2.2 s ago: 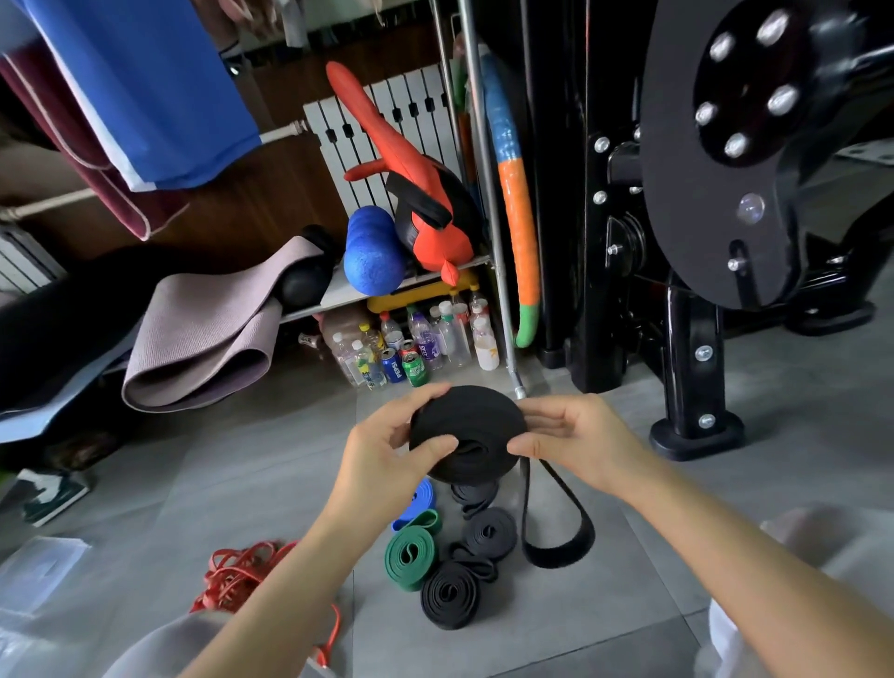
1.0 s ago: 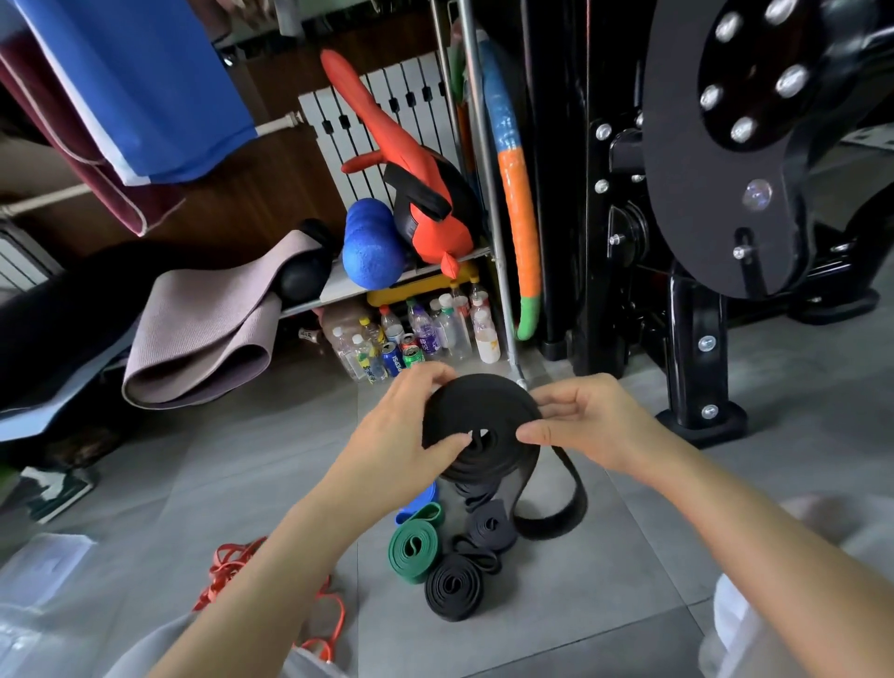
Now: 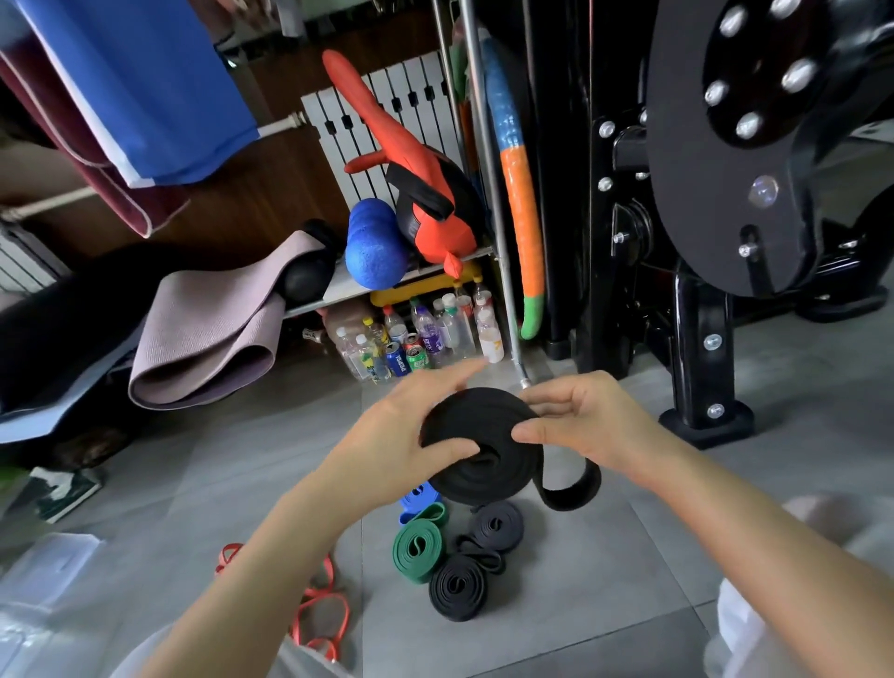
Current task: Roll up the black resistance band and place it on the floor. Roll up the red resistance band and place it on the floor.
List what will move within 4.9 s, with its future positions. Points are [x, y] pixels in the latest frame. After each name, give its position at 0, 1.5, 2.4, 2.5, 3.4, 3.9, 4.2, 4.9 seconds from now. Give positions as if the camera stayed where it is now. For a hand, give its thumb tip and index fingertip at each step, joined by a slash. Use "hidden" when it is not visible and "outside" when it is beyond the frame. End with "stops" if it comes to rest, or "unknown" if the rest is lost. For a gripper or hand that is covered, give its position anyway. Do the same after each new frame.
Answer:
black resistance band: [481, 445] [450, 346] [522, 458] [525, 463] [501, 420] [498, 429] stops
red resistance band: [319, 612] [319, 612] [319, 612] [319, 612] [319, 612] [319, 612] [319, 612] [294, 554]
left hand: [479, 441]/[497, 364] [436, 345]/[419, 305] [476, 479]/[475, 474] [486, 500]/[488, 491] [475, 447]/[467, 438] [476, 440]/[482, 431] [455, 448]/[463, 445] [346, 632]/[336, 620]
right hand: [513, 437]/[499, 404] [480, 343]/[488, 341] [519, 463]/[530, 477] [521, 470]/[528, 485] [495, 426]/[502, 437] [496, 433]/[508, 453] [482, 444]/[506, 465] [399, 536]/[409, 534]

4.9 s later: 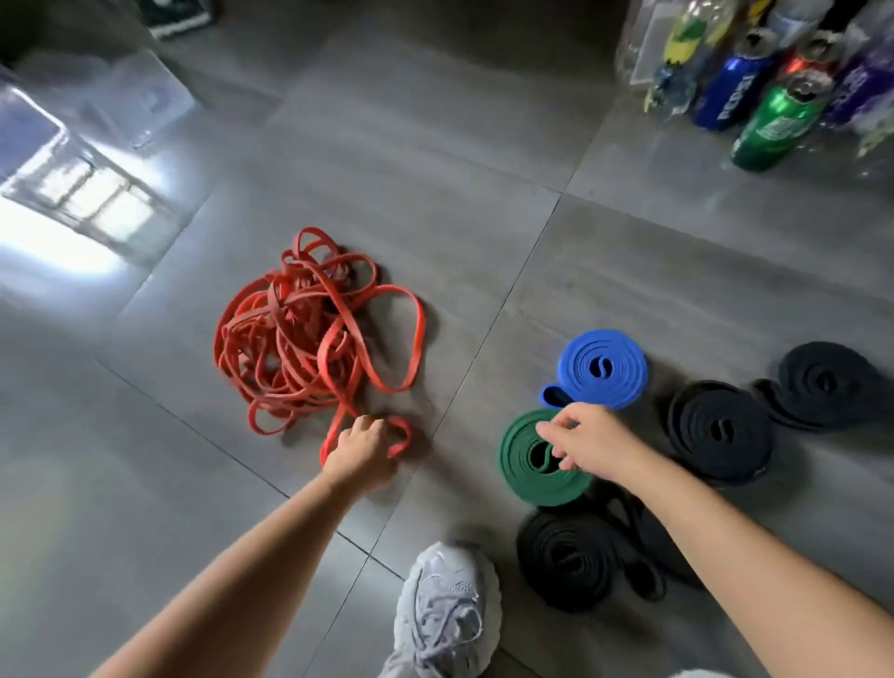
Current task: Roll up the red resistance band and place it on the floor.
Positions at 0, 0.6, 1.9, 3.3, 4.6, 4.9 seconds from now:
red resistance band: [366, 370] [382, 406] hidden [403, 437] [36, 410] outside
tangle of red resistance bands: [286, 335] [286, 335] [286, 335] [332, 390] [222, 324] [306, 403]
left hand: [394, 459]/[392, 425] [481, 525]/[472, 514] unknown
right hand: [533, 427]/[551, 440] [536, 467]/[556, 455] unknown

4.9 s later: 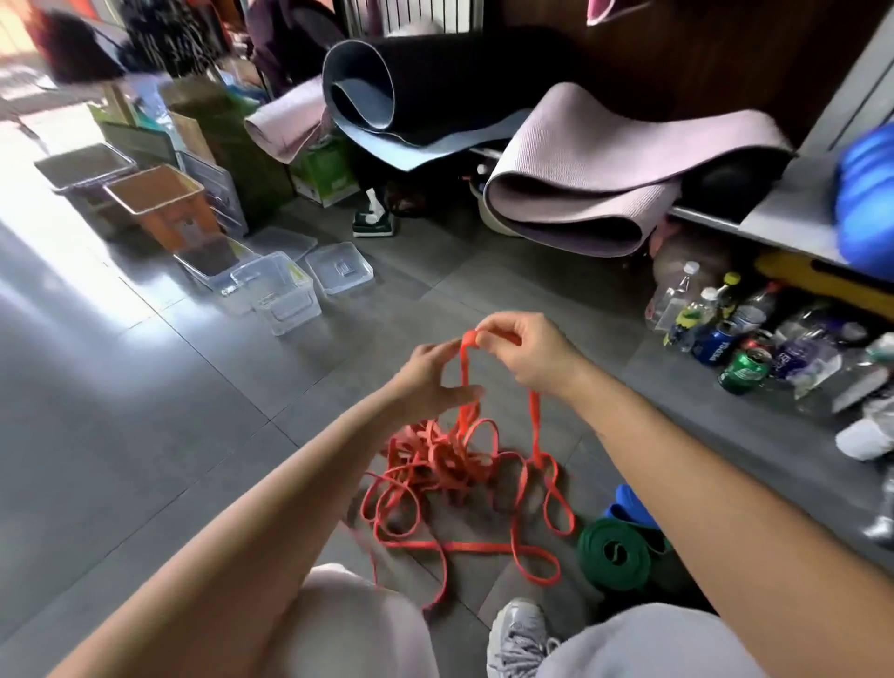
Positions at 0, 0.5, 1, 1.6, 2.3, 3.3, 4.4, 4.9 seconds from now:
red resistance band: [503, 419] [493, 341] [538, 434] [555, 424] [537, 462] [606, 425] [620, 399] [466, 437]
tangle of red resistance bands: [430, 472] [430, 472] [430, 472] [436, 503] [434, 519] [421, 391] hidden hidden
left hand: [474, 395]/[466, 348] [442, 255]/[446, 270] [492, 221]/[495, 209] [487, 568]/[466, 553] [479, 571]/[460, 577] [445, 275]/[454, 274] unknown
right hand: [474, 336]/[469, 344] [534, 309]/[530, 332] [530, 329]/[532, 340] [553, 397]/[548, 393] [543, 448]/[537, 441] [612, 324]/[619, 332] [659, 327]/[662, 345] [407, 390]/[432, 370]

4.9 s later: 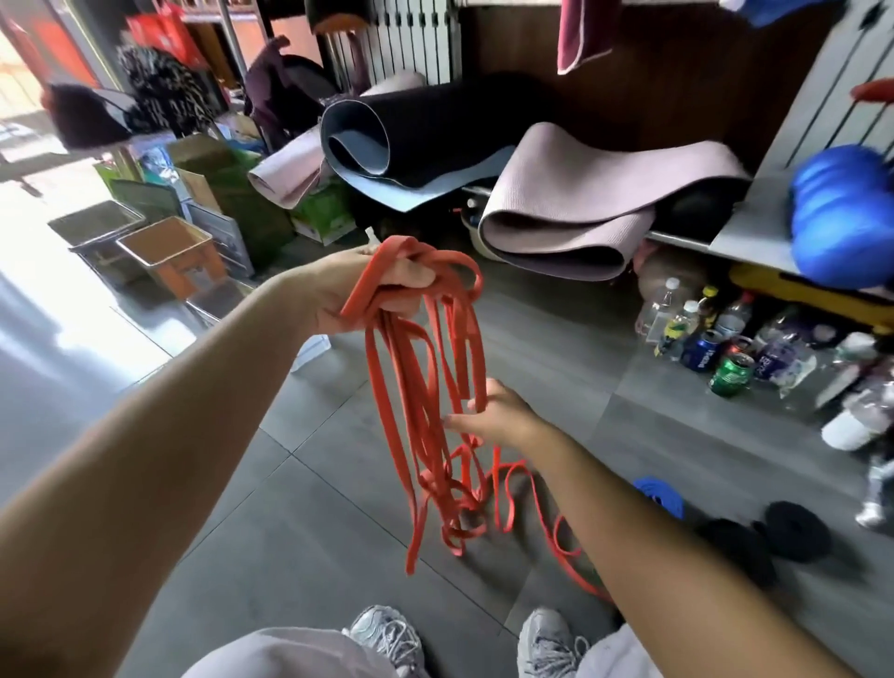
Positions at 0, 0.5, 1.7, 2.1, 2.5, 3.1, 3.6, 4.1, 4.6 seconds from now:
red resistance band: [492, 454] [507, 422] [512, 330] [531, 328] [558, 321] [602, 269] [536, 328] [612, 247] [644, 280]
tangle of red resistance bands: hidden [435, 425] [436, 553] [478, 566] [471, 555] [482, 554] [524, 656] [535, 624] outside
right hand: [436, 417]/[455, 397] [493, 336]/[496, 346] [534, 95]/[523, 116] [547, 84]/[527, 104] [588, 93]/[567, 113] outside [520, 384]/[543, 308] [615, 138]/[603, 172] [664, 270]/[667, 299]

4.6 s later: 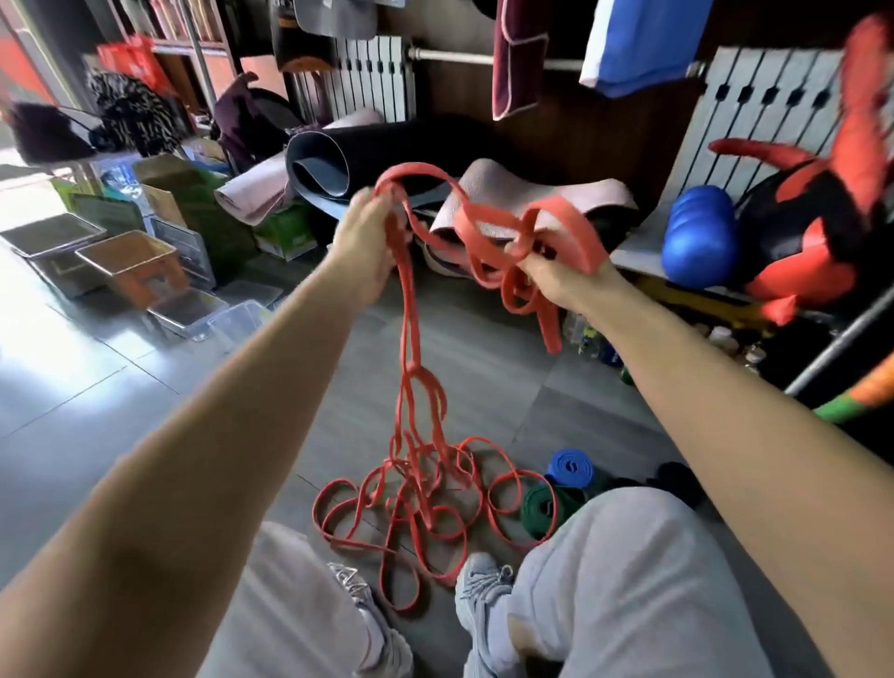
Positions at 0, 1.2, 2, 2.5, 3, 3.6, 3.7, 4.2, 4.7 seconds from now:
red resistance band: [496, 249] [530, 254] [543, 368] [596, 386] [590, 401] [613, 386] [607, 385] [569, 379] [515, 380]
tangle of red resistance bands: [416, 503] [426, 476] [443, 434] [453, 424] [468, 458] [453, 503] [450, 507] [423, 510] [392, 468]
left hand: [393, 200]/[400, 202] [487, 426]/[484, 418] [459, 251]/[458, 266] [403, 125]/[412, 144] [454, 228]/[466, 237] [501, 507]/[499, 489] [498, 527]/[502, 498] [431, 475]/[426, 481] [423, 475]/[416, 442]
right hand: [506, 242]/[508, 259] [533, 201]/[518, 232] [544, 346]/[549, 369] [580, 372]/[584, 387] [595, 371]/[599, 393] [613, 374]/[613, 387] [605, 368]/[608, 385] [576, 362]/[575, 376] [511, 381]/[517, 385]

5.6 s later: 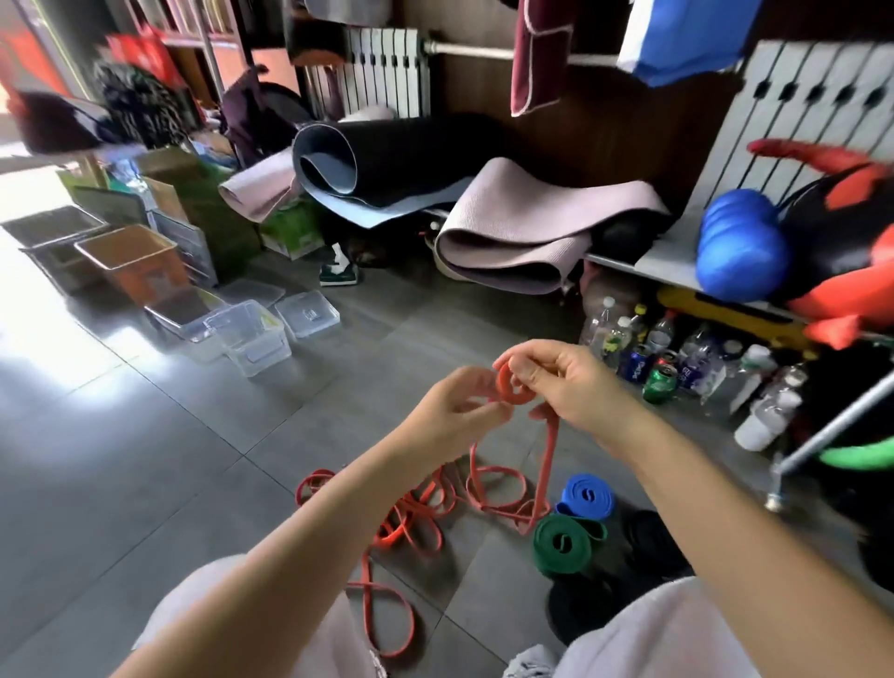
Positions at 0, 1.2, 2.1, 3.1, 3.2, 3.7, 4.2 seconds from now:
red resistance band: [520, 426] [509, 419] [524, 470] [522, 474] [524, 471] [532, 460] [515, 441]
left hand: [508, 406]/[512, 390] [465, 387]/[491, 357] [524, 459]/[523, 445] [508, 460]/[518, 442] [508, 456]/[516, 445] [527, 446]/[531, 431] [497, 428]/[503, 412]
right hand: [505, 359]/[493, 370] [497, 407]/[495, 401] [506, 442]/[510, 447] [519, 461]/[506, 460] [520, 461]/[510, 455] [519, 456]/[518, 440] [517, 462]/[518, 441]

